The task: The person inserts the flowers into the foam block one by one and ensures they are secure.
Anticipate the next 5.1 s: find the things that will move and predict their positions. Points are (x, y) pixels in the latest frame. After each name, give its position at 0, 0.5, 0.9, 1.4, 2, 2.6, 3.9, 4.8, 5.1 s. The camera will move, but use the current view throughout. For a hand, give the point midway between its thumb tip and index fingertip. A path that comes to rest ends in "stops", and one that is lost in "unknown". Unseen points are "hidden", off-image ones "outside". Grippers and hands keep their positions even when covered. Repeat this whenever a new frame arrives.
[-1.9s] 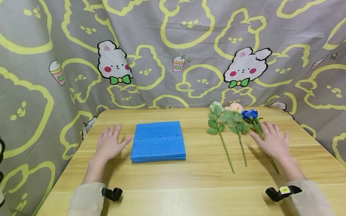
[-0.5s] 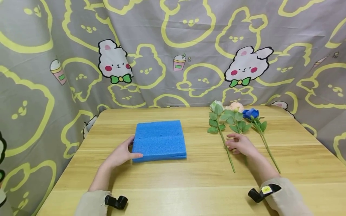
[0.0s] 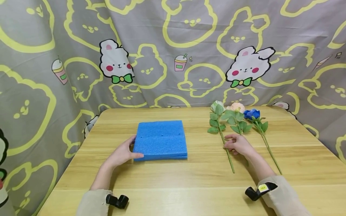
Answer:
pale green rose: (220, 130) (220, 124) (212, 117) (202, 102) (180, 90) (154, 88) (134, 99) (137, 104) (137, 104)
right hand: (225, 142) (224, 139) (216, 135) (202, 126) (176, 121) (151, 118) (137, 123) (138, 128) (138, 128)

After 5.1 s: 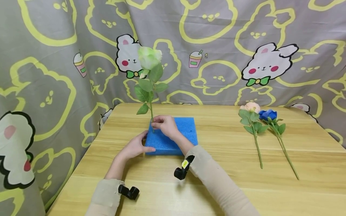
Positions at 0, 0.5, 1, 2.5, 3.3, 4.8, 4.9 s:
peach rose: (254, 129) (254, 129) (254, 129) (254, 129) (254, 129) (253, 118) (251, 115)
right hand: (151, 123) (152, 123) (166, 119) (261, 133) (256, 139) (253, 134) (252, 133)

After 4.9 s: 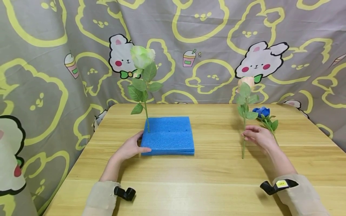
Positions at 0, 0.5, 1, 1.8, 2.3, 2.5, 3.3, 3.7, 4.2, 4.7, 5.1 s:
peach rose: (245, 113) (236, 101) (214, 95) (183, 91) (173, 93) (171, 94) (169, 98) (168, 101) (166, 104) stops
right hand: (246, 130) (233, 125) (211, 118) (179, 112) (170, 113) (169, 114) (169, 118) (168, 120) (166, 122) (168, 122) (178, 118)

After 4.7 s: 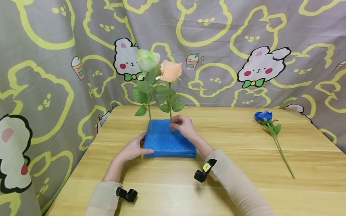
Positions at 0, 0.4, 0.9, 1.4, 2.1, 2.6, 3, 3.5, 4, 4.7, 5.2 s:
blue rose: (275, 137) (275, 137) (275, 137) (275, 137) (275, 137) (275, 137) (278, 138) (275, 137) (276, 136) (275, 126) (268, 120)
right hand: (170, 124) (180, 120) (207, 120) (248, 125) (288, 135) (288, 143) (280, 145) (279, 146) (275, 143) (273, 134) (266, 128)

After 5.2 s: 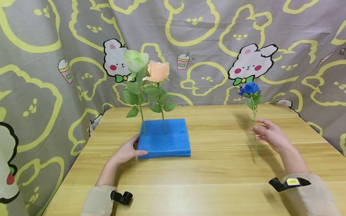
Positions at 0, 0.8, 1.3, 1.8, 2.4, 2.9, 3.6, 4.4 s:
blue rose: (254, 116) (236, 104) (222, 97) (206, 96) (192, 96) (187, 98) (184, 104) (182, 107)
right hand: (257, 124) (233, 122) (217, 114) (202, 112) (188, 112) (184, 112) (183, 117) (181, 121)

